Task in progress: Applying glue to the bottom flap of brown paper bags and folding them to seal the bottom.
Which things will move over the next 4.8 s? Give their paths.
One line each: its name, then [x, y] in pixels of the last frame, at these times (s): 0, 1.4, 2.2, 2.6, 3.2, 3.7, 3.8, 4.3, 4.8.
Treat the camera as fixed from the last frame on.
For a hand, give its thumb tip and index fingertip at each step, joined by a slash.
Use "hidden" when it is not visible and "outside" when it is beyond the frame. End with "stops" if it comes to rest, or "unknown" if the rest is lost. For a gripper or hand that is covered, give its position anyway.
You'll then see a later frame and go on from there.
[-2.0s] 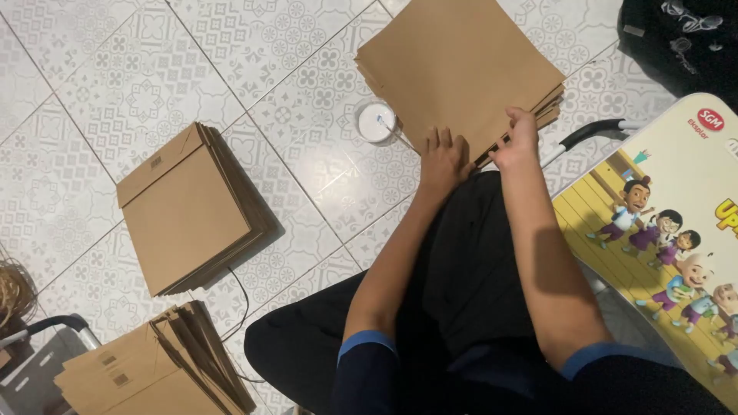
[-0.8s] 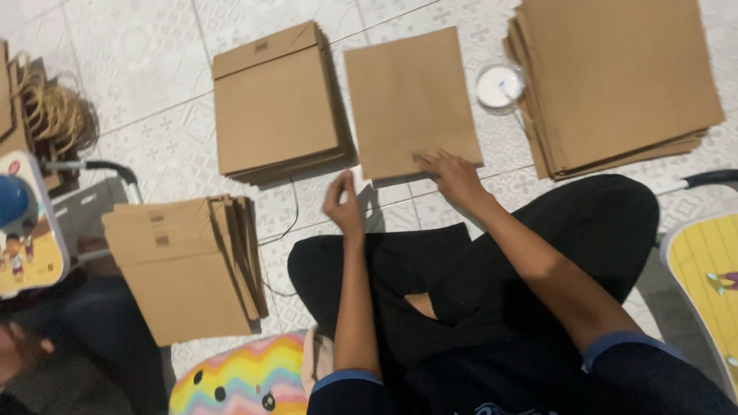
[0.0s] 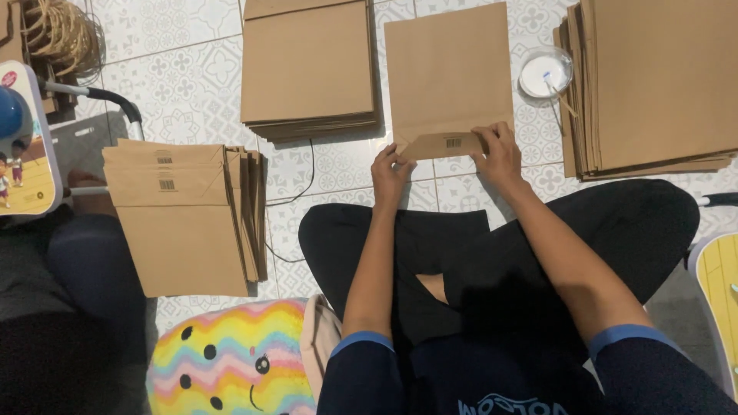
brown paper bag: [450, 81] [454, 101] [446, 90] [441, 88] [444, 80] [449, 79] stops
thin glue brush with blue tip: [560, 96] [560, 96] [560, 96] [557, 82] [524, 98] [479, 142] stops
left hand: [415, 164]/[406, 163] [421, 180]/[419, 145] [431, 176]/[412, 131] [434, 174]/[413, 131] [440, 161]/[420, 128] [442, 160]/[423, 124] stops
right hand: [475, 155]/[475, 133] [452, 160]/[461, 131] [489, 114]/[502, 97] [576, 89]/[587, 88] [566, 99]/[567, 98] [504, 134]/[511, 130] [505, 135]/[510, 130] [508, 133]/[513, 128] [504, 132]/[506, 126]

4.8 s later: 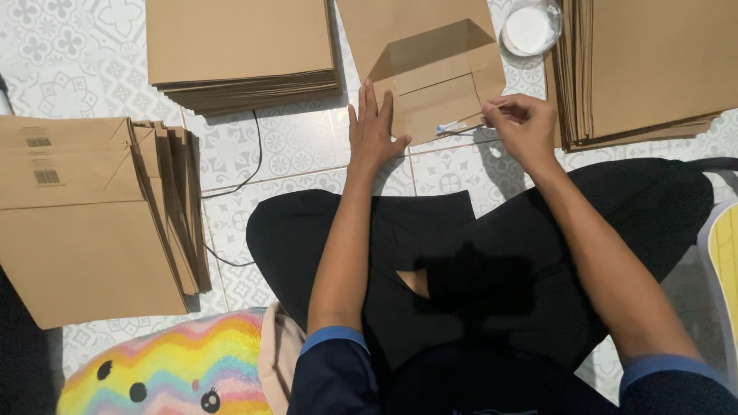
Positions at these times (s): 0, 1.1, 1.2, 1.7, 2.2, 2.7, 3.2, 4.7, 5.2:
brown paper bag: [422, 38] [423, 40] [424, 41] [427, 41] [424, 40] [423, 39] [425, 39] [436, 72] [438, 73]
thin glue brush with blue tip: [470, 118] [447, 125] [452, 125] [451, 125] [482, 115] [491, 105] [487, 109] [571, 24] [571, 21]
left hand: [408, 140]/[388, 93] [408, 143]/[388, 92] [408, 143]/[389, 92] [410, 144]/[392, 92] [409, 143]/[390, 91] [411, 141]/[390, 92] [412, 141]/[393, 92] [399, 150]/[397, 107] [402, 154]/[401, 107]
right hand: [486, 108]/[488, 101] [464, 115]/[465, 113] [469, 115]/[470, 110] [465, 117]/[467, 114] [496, 105]/[496, 103] [511, 95]/[513, 91] [500, 99]/[501, 95] [565, 30]/[568, 23] [574, 21]/[578, 14]

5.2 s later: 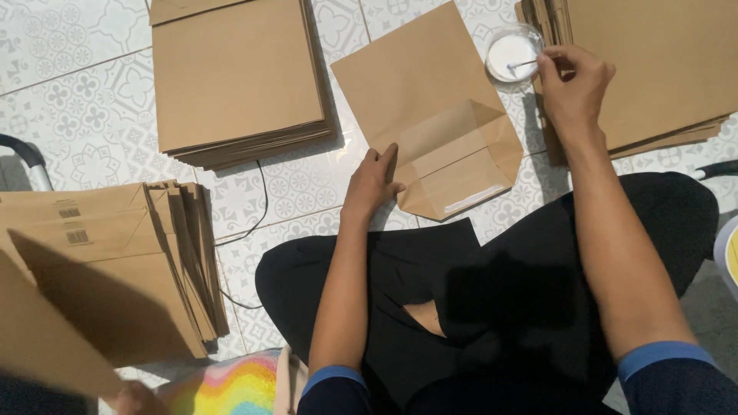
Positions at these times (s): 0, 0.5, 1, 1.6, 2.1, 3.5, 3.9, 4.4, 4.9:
thin glue brush with blue tip: [539, 61] [513, 53] [422, 141] [416, 144] [413, 150] [424, 133] [420, 134] [511, 58] outside
left hand: [400, 190]/[394, 147] [400, 187]/[395, 146] [400, 183]/[394, 145] [399, 183]/[394, 143] [397, 182]/[393, 143] [395, 182]/[392, 144] [395, 181]/[389, 143] [384, 155]/[376, 152] [443, 158]/[441, 155]
right hand: [548, 55]/[550, 48] [548, 48]/[565, 29] [430, 135]/[431, 120] [427, 140]/[421, 133] [423, 147]/[417, 141] [431, 128]/[434, 119] [430, 129]/[431, 122] [548, 47]/[557, 42] outside

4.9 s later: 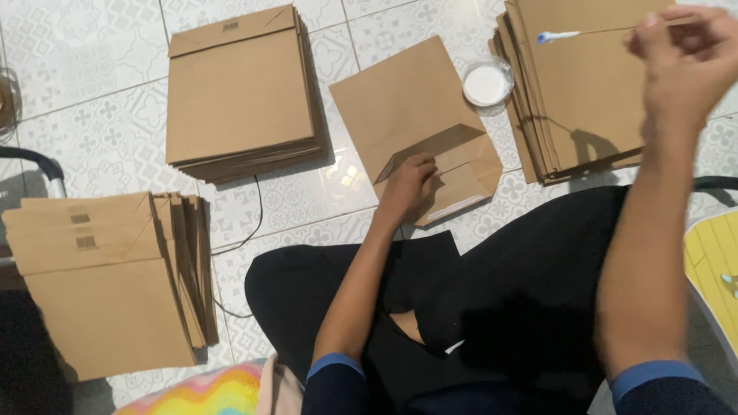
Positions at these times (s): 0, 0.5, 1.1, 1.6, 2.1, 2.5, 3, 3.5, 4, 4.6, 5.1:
brown paper bag: [414, 131] [413, 124] [410, 124] [411, 124] [411, 124] [409, 122] stops
thin glue brush with blue tip: [605, 30] [526, 63] [514, 70] [512, 69] [508, 71] [513, 67] [483, 104] [478, 105] [489, 115] [485, 114] [480, 106]
left hand: [436, 176]/[436, 174] [422, 179]/[421, 178] [420, 175]/[419, 175] [423, 176]/[421, 172] [424, 187]/[420, 171] [420, 186]/[420, 168] stops
right hand: [652, 22]/[672, 17] [548, 54]/[550, 50] [530, 63]/[532, 58] [526, 65]/[525, 58] [516, 69]/[516, 62] [525, 64]/[527, 55] [500, 97]/[501, 92] [490, 101]/[488, 94] [502, 108]/[499, 102] [498, 109]/[497, 103] [497, 98]/[499, 98]

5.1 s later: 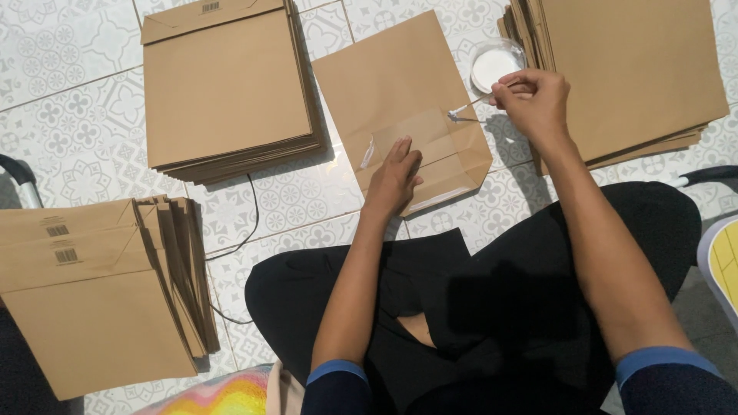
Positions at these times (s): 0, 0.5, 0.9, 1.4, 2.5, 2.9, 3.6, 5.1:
thin glue brush with blue tip: [480, 99] [495, 104] [485, 104] [485, 105] [522, 69] [508, 72] [484, 104] [533, 69]
right hand: [497, 90]/[500, 90] [515, 90]/[513, 89] [506, 88]/[506, 89] [501, 89]/[502, 88] [532, 65]/[533, 58] [533, 66]/[539, 51] [500, 94]/[497, 86] [549, 64]/[547, 56]

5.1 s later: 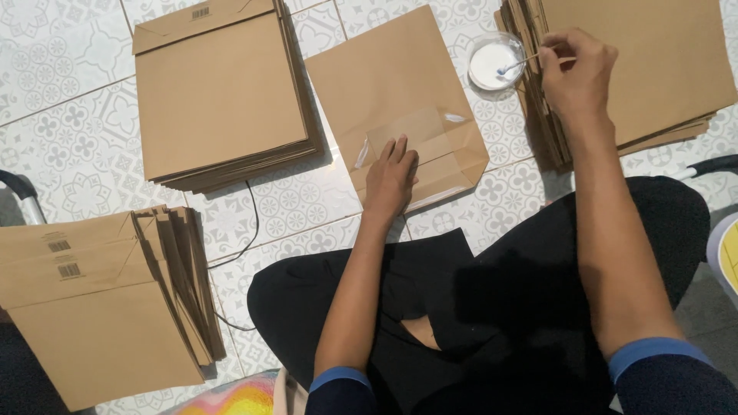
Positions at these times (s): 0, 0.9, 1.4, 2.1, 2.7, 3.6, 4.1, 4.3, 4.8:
brown paper bag: [397, 111] [395, 111] [392, 105] [383, 104] stops
thin glue brush with blue tip: [530, 59] [521, 64] [527, 63] [513, 110] [481, 140] [474, 139] [471, 142] [477, 135] [473, 143]
left hand: [412, 180]/[412, 162] [415, 168]/[413, 161] [398, 169]/[405, 158] [445, 180]/[438, 155] stops
right hand: [547, 53]/[545, 45] [536, 61]/[531, 51] [550, 58]/[555, 48] [545, 100]/[552, 77] [498, 128]/[496, 112] [488, 128]/[485, 116] [485, 132]/[480, 122] [492, 125]/[489, 114] [489, 133]/[487, 118]

